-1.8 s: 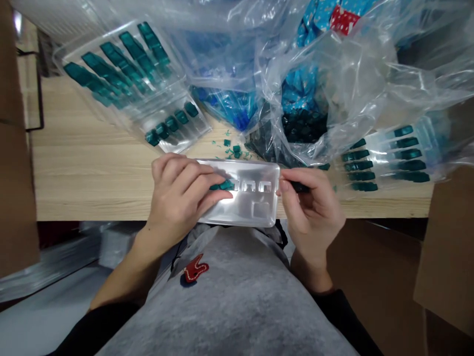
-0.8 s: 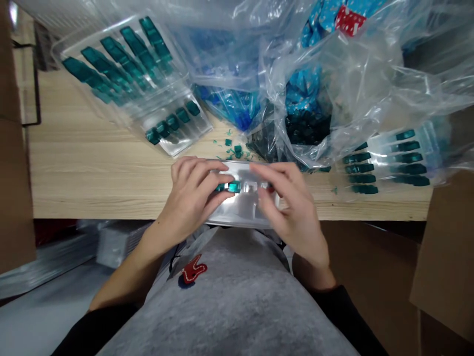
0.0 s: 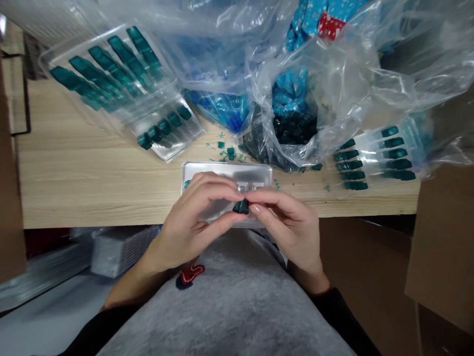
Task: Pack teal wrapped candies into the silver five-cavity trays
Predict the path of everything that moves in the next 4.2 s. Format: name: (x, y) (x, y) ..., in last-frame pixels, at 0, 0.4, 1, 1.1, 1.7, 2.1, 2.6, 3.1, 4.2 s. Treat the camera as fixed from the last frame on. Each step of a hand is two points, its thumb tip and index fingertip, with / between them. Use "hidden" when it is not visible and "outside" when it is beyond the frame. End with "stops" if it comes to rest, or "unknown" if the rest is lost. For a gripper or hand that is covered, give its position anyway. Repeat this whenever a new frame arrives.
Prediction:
teal candy: (241, 207) (244, 216) (240, 187) stops
teal candy: hidden hidden hidden hidden hidden (284, 139) (240, 200) (234, 208) (259, 188)
left hand: (242, 215)/(243, 203) (247, 222)/(242, 214) (235, 197)/(237, 183) (229, 195)/(232, 184) (205, 195)/(208, 177) (187, 185)/(195, 171) (240, 207)/(242, 188) (231, 215)/(238, 193) (221, 227)/(222, 225)
right hand: (248, 207)/(242, 202) (250, 220)/(250, 219) (243, 195)/(237, 191) (241, 194)/(237, 192) (272, 135)/(270, 137) (279, 139)/(281, 122) (243, 209)/(232, 180) (244, 205)/(233, 203) (264, 192)/(260, 187)

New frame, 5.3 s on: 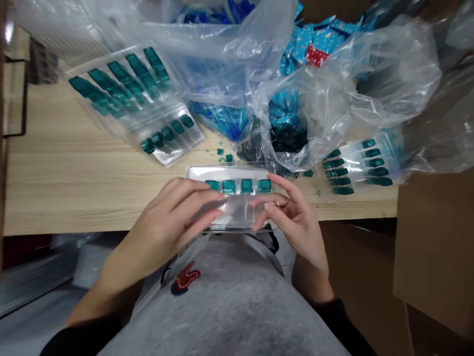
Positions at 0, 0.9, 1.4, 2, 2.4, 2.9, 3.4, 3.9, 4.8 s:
clear five-cavity plastic tray: (230, 199) (380, 186) (354, 172) (360, 168) stops
teal candy: (230, 186) (385, 183) (378, 164) stops
teal candy: (247, 186) (394, 199) (381, 174) stops
teal candy: (264, 185) (402, 217) (384, 184) stops
teal candy: hidden hidden hidden hidden hidden (275, 155) (228, 166) (179, 179) hidden
teal candy: hidden hidden hidden hidden hidden (282, 125) (273, 149) (264, 170) (226, 189)
left hand: (220, 213)/(225, 199) (194, 164)/(198, 165) (211, 149)/(205, 148) (197, 152)/(193, 148) (181, 159)/(179, 156) (227, 170)/(233, 154) (229, 177)/(223, 158) (175, 185)/(188, 173) (215, 202)/(218, 185)
right hand: (264, 208)/(267, 174) (388, 217)/(412, 214) (350, 194)/(354, 193) (279, 138)/(268, 138) (278, 134)/(265, 138) (263, 131)/(266, 124) (248, 165)/(250, 137) (261, 180)/(251, 157) (225, 199)/(232, 185)

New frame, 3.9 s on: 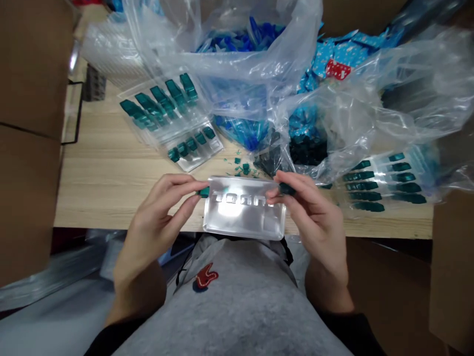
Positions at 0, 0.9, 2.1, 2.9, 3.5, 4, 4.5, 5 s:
teal candy: (204, 192) hidden hidden hidden (219, 200) stops
teal candy: (286, 188) (248, 205) (214, 199) (236, 198) stops
teal candy: hidden hidden hidden hidden hidden (302, 149) (279, 183) (264, 188)
teal candy: hidden hidden hidden hidden hidden (312, 139) (288, 170) (283, 182)
left hand: (200, 196)/(212, 187) (235, 215)/(241, 200) (207, 201)/(201, 190) (236, 205)/(243, 200) (228, 201)/(235, 189) (217, 188)/(230, 178) (273, 188)/(279, 174) (265, 192)/(259, 180)
right hand: (281, 196)/(272, 175) (246, 213)/(255, 202) (309, 162)/(305, 155) (284, 152)/(280, 155) (291, 151)/(282, 154) (309, 144)/(309, 138) (284, 175)/(292, 170) (272, 198)/(277, 168)

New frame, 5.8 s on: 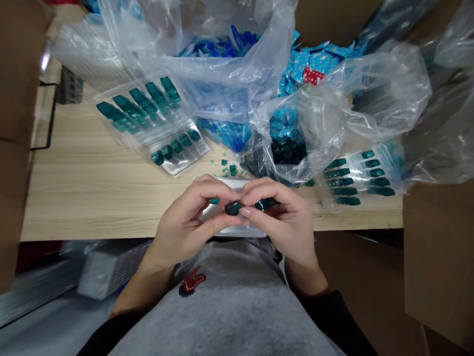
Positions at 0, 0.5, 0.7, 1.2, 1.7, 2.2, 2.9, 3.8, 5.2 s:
teal candy: (233, 208) (236, 228) (237, 245) (231, 203) (231, 199) stops
teal candy: (262, 204) (264, 220) (266, 232) (280, 207) (273, 194) (249, 205) (258, 198) hidden (245, 201)
teal candy: (272, 201) (274, 215) (272, 227) (288, 208) (284, 201) (269, 207) (280, 206) (255, 210) (258, 201)
left hand: (244, 217)/(239, 201) (247, 243)/(227, 229) (237, 249)/(238, 236) (232, 204)/(233, 202) (232, 196)/(230, 195) (241, 206)/(253, 197) (213, 190)/(218, 169) (241, 210)/(246, 202) (225, 228)/(222, 238)
right hand: (235, 209)/(241, 209) (239, 230)/(249, 231) (241, 245)/(254, 246) (262, 203)/(262, 205) (271, 202)/(271, 178) (252, 211)/(253, 198) (260, 205)/(255, 196) (255, 215)/(252, 188) (256, 208)/(250, 195)

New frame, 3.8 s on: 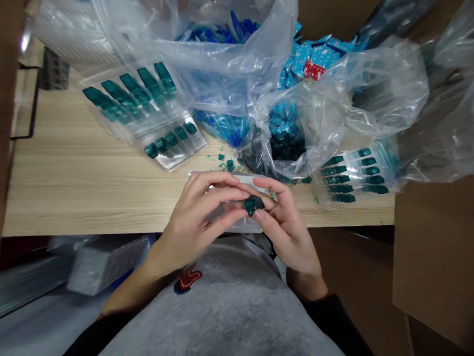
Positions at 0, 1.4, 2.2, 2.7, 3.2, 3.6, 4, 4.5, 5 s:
clear five-cavity plastic tray: (227, 202) (227, 202) (377, 191) (353, 180) (355, 175) stops
teal candy: (195, 192) (195, 192) (374, 159) (366, 154) stops
teal candy: (215, 195) (215, 195) (382, 172) (371, 163) stops
teal candy: (227, 194) (227, 194) (391, 185) (374, 173) stops
teal candy: hidden (242, 196) (403, 197) (377, 182) stops
teal candy: (253, 205) (256, 196) (412, 210) (382, 191) stops
teal candy: hidden hidden hidden hidden hidden hidden (285, 147) (236, 175) (225, 181)
teal candy: hidden hidden hidden hidden hidden hidden (291, 133) (255, 149) (250, 183)
teal candy: hidden hidden hidden hidden hidden hidden (300, 160) (265, 185) (249, 207)
left hand: (238, 205)/(244, 196) (222, 224)/(218, 233) (194, 217)/(218, 215) (209, 208)/(226, 206) (217, 205)/(228, 203) (197, 206)/(206, 202) (206, 186)/(217, 179) (231, 183)/(232, 171) (217, 186)/(223, 172)
right hand: (253, 210)/(251, 182) (253, 204)/(248, 190) (379, 225)/(376, 231) (337, 210)/(334, 212) (320, 164)/(311, 160) (278, 142)/(268, 144) (284, 131)/(284, 125) (256, 147)/(258, 143) (228, 179)/(223, 175)

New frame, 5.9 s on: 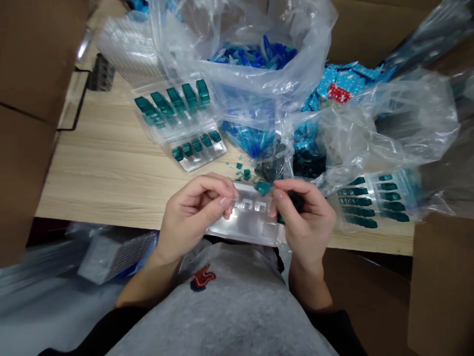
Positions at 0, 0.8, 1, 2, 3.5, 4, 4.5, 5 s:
teal candy: (264, 188) (245, 202) (245, 207) (222, 197) hidden hidden hidden hidden
teal candy: (295, 201) (286, 212) (283, 218) (272, 171) (244, 205) (252, 204) (229, 206) (230, 200)
teal candy: (283, 217) (277, 232) hidden hidden (269, 215) (276, 211) (294, 194) (275, 218)
left hand: (232, 197)/(232, 193) (246, 213)/(245, 198) (248, 219)/(252, 200) (222, 202)/(224, 197) (242, 207)/(249, 201) (245, 214)/(245, 217) (225, 211)/(232, 197) (225, 206)/(223, 199)
right hand: (268, 192)/(269, 187) (262, 206)/(256, 192) (253, 211)/(246, 207) (256, 161)/(252, 157) (256, 202)/(247, 206) (282, 189)/(273, 194) (276, 178)/(264, 176) (254, 205)/(246, 193)

